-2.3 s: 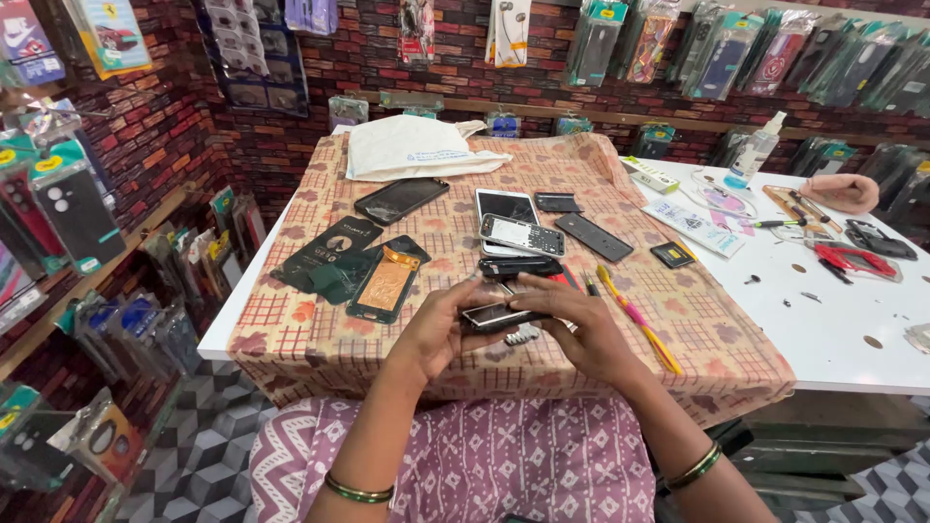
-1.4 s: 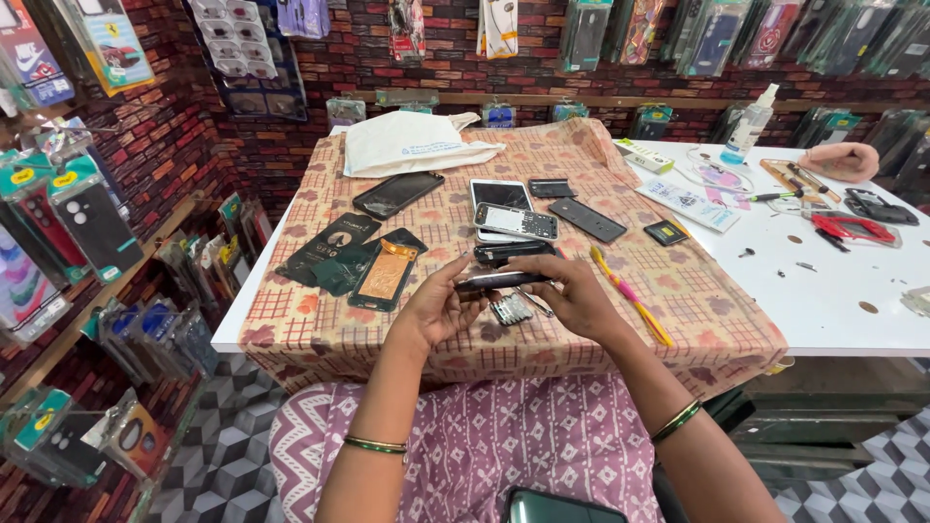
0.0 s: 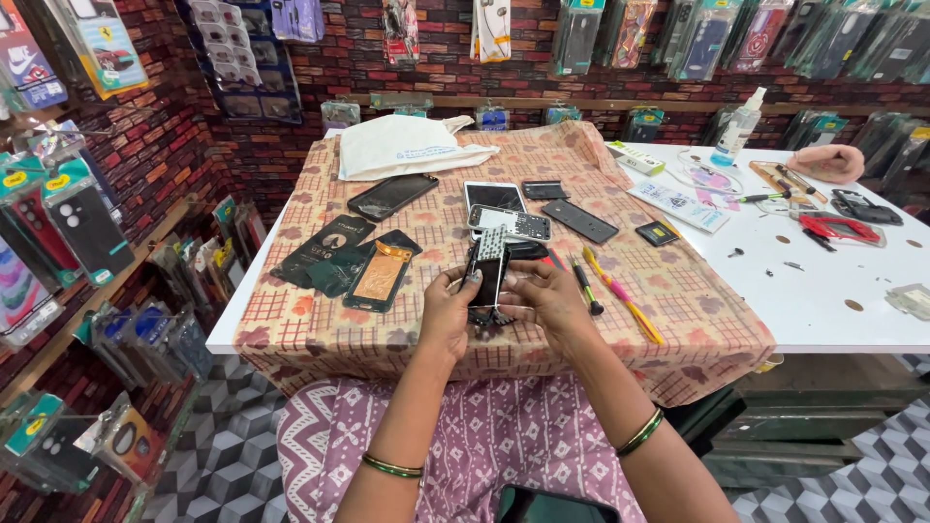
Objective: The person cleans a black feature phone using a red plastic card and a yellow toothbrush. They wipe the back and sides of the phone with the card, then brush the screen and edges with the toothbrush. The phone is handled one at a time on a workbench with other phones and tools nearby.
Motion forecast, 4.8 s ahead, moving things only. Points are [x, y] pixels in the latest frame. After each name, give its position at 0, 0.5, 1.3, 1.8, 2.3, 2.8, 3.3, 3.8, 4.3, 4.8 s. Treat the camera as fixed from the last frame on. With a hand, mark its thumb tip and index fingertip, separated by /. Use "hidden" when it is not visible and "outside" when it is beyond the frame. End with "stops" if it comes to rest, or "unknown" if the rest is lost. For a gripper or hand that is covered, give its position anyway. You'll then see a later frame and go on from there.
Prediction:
phone circuit board with screen: [490, 266] [496, 274] [497, 277] [507, 250] [499, 257] [486, 276] [474, 274] [475, 279] [469, 286] [470, 289]
left hand: [477, 273]/[475, 269] [484, 277]/[478, 274] [471, 273]/[479, 273] [459, 278]/[467, 271] [457, 277]/[463, 269] [457, 277]/[460, 270] [459, 275]/[462, 267] [453, 278]/[458, 254] [447, 274]/[462, 256] [444, 274]/[473, 267]
right hand: [513, 280]/[510, 268] [514, 283]/[512, 265] [503, 260]/[511, 248] [527, 246]/[544, 237] [513, 261]/[531, 256] [502, 276]/[509, 266] [485, 280]/[496, 267] [486, 290]/[492, 271] [484, 305]/[471, 284] [489, 311]/[473, 284]

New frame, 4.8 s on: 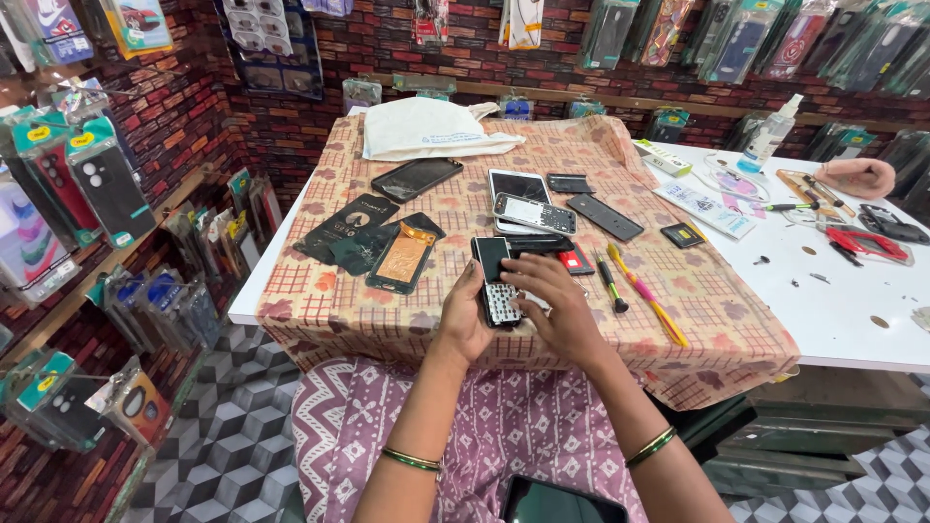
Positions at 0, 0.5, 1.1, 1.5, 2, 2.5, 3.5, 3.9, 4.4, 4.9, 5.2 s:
left hand: [470, 264]/[499, 259] [474, 265]/[503, 257] [474, 266]/[501, 259] [475, 264]/[500, 259] [478, 263]/[506, 259] [478, 265]/[504, 259] [485, 265]/[508, 260] [491, 270]/[509, 269] [489, 270]/[506, 264] [500, 275]/[512, 259] [489, 265]/[515, 260]
right hand: [516, 304]/[502, 275] [508, 292]/[492, 243] [507, 290]/[495, 244] [504, 287]/[493, 249] [503, 288]/[493, 247] [504, 295]/[494, 253] [503, 298]/[497, 260] [551, 268]/[538, 246] [525, 318]/[519, 292] [515, 308]/[516, 280] [512, 297]/[517, 271]

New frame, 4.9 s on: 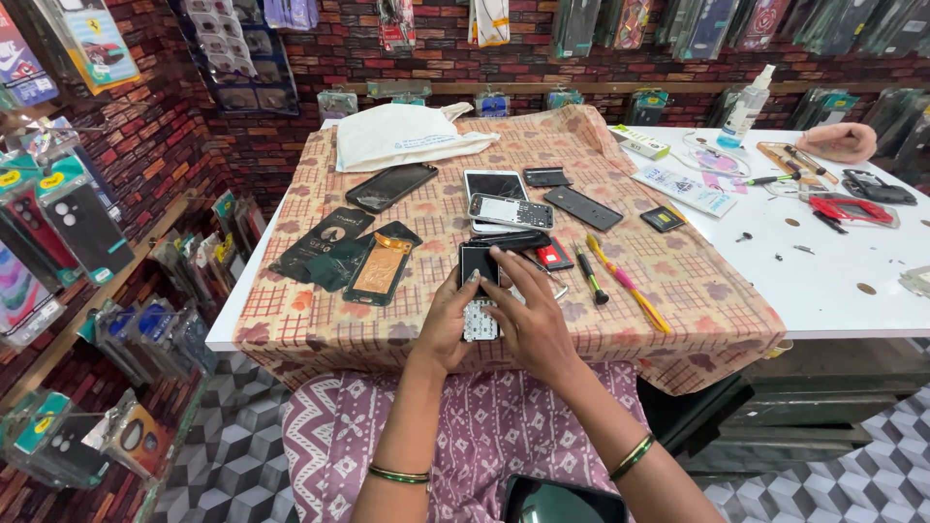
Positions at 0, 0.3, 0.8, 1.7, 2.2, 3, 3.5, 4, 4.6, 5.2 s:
black rubber keypad: [513, 302] [513, 302] [513, 302] [513, 302] [507, 304] [468, 313] stops
left hand: [473, 277]/[486, 261] [461, 269]/[488, 261] [462, 267]/[488, 263] [451, 266]/[476, 268] [437, 267]/[469, 260] stops
right hand: [488, 311]/[485, 283] [485, 300]/[487, 273] [488, 296]/[485, 272] [582, 264]/[569, 248] [523, 317]/[499, 282] [499, 325]/[493, 323] [484, 343]/[492, 326] [492, 327]/[475, 314] [487, 330]/[473, 320] [492, 335]/[474, 319]

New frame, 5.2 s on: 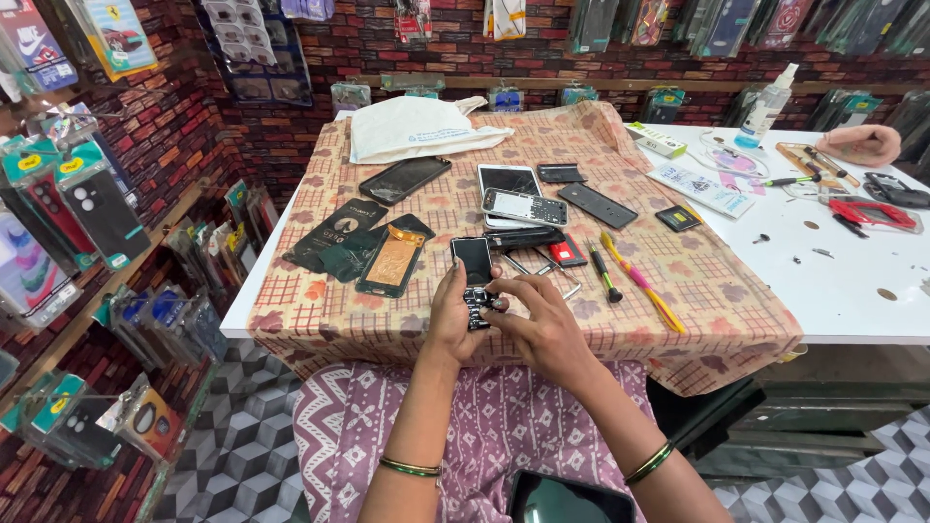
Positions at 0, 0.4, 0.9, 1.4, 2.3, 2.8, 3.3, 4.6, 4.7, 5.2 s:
silver phone front frame: [542, 273] [542, 273] [542, 273] [535, 273] [530, 285] [530, 286] [530, 293] [453, 281] stops
left hand: [454, 258]/[486, 264] [456, 259]/[484, 255] [455, 259]/[482, 256] [453, 259]/[477, 254] [453, 260]/[479, 251] [453, 259]/[479, 251] [453, 260]/[479, 250] [432, 266]/[465, 251] stops
right hand: [503, 328]/[485, 311] [549, 291]/[541, 277] [565, 293]/[563, 276] [541, 298]/[555, 267] [533, 307]/[551, 277] [540, 304]/[548, 290] [528, 313]/[543, 298] [468, 305]/[481, 279] stops

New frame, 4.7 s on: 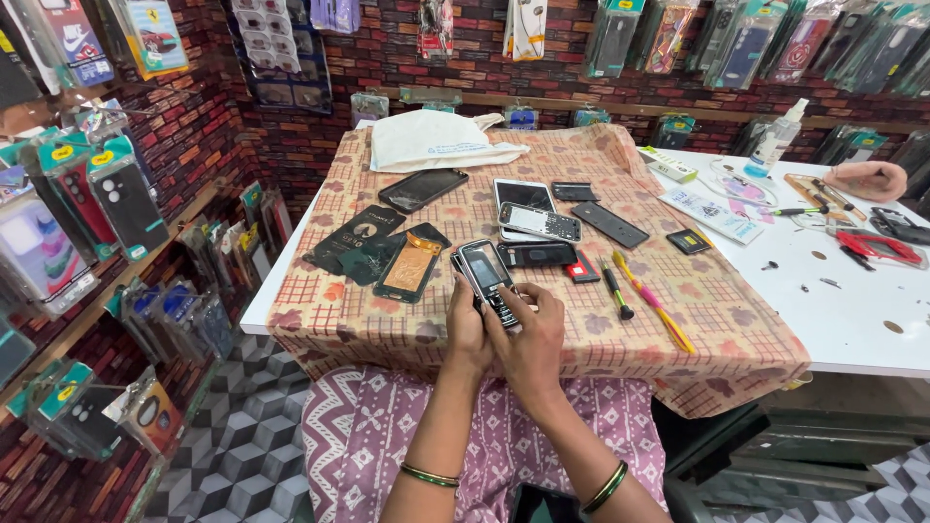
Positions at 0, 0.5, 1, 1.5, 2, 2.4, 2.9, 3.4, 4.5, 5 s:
black feature phone body: [481, 291] [486, 289] [486, 289] [495, 291] [497, 292] [496, 292] [527, 292] [584, 314] [610, 316] [605, 314]
silver phone front frame: [491, 286] [488, 289] [487, 289] [495, 291] [497, 292] [496, 290] [524, 291] hidden hidden hidden
left hand: [454, 275]/[484, 261] [452, 276]/[487, 259] [453, 274]/[486, 265] [464, 268]/[497, 257] [464, 273]/[501, 266] [472, 272]/[489, 258] [523, 277]/[505, 252] [545, 287]/[560, 282] [574, 310]/[570, 285] [564, 313]/[567, 297]
right hand: [488, 313]/[503, 288] [485, 315]/[497, 289] [496, 335]/[494, 297] [516, 336]/[501, 305] [514, 332]/[499, 303] [507, 343]/[506, 302] [545, 331]/[552, 302] [618, 349]/[612, 316] [650, 322]/[645, 297] [651, 320]/[646, 304]

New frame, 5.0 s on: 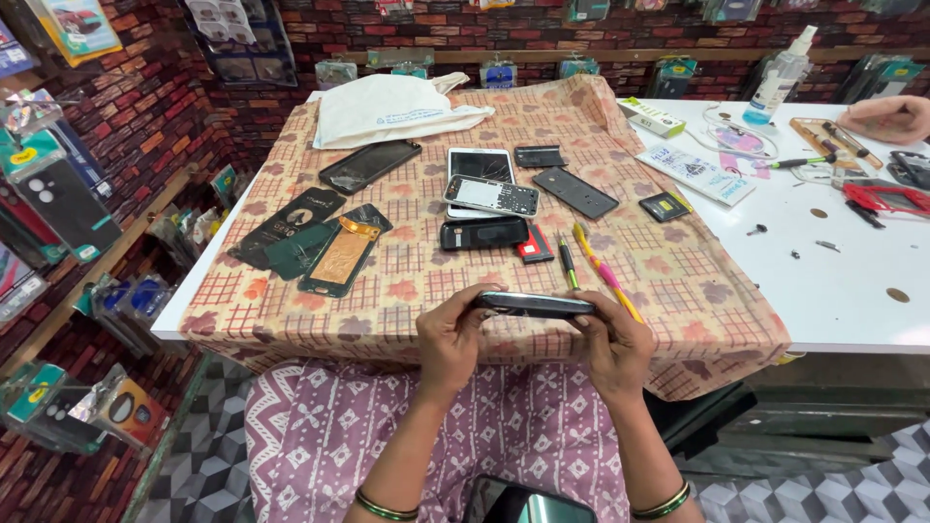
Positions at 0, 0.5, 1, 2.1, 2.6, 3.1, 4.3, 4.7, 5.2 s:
left hand: [489, 305]/[493, 287] [484, 301]/[484, 274] [480, 298]/[479, 280] [475, 298]/[481, 276] [483, 294]/[486, 278] [484, 293]/[486, 273] [475, 263]/[493, 263] [470, 268]/[485, 269] [476, 290]/[502, 288]
right hand: [587, 310]/[581, 292] [582, 312]/[579, 293] [578, 310]/[579, 292] [578, 320]/[579, 304] [575, 328]/[578, 312] [579, 326]/[585, 291] [579, 318]/[561, 317] [535, 348]/[540, 314] [550, 337]/[548, 314]

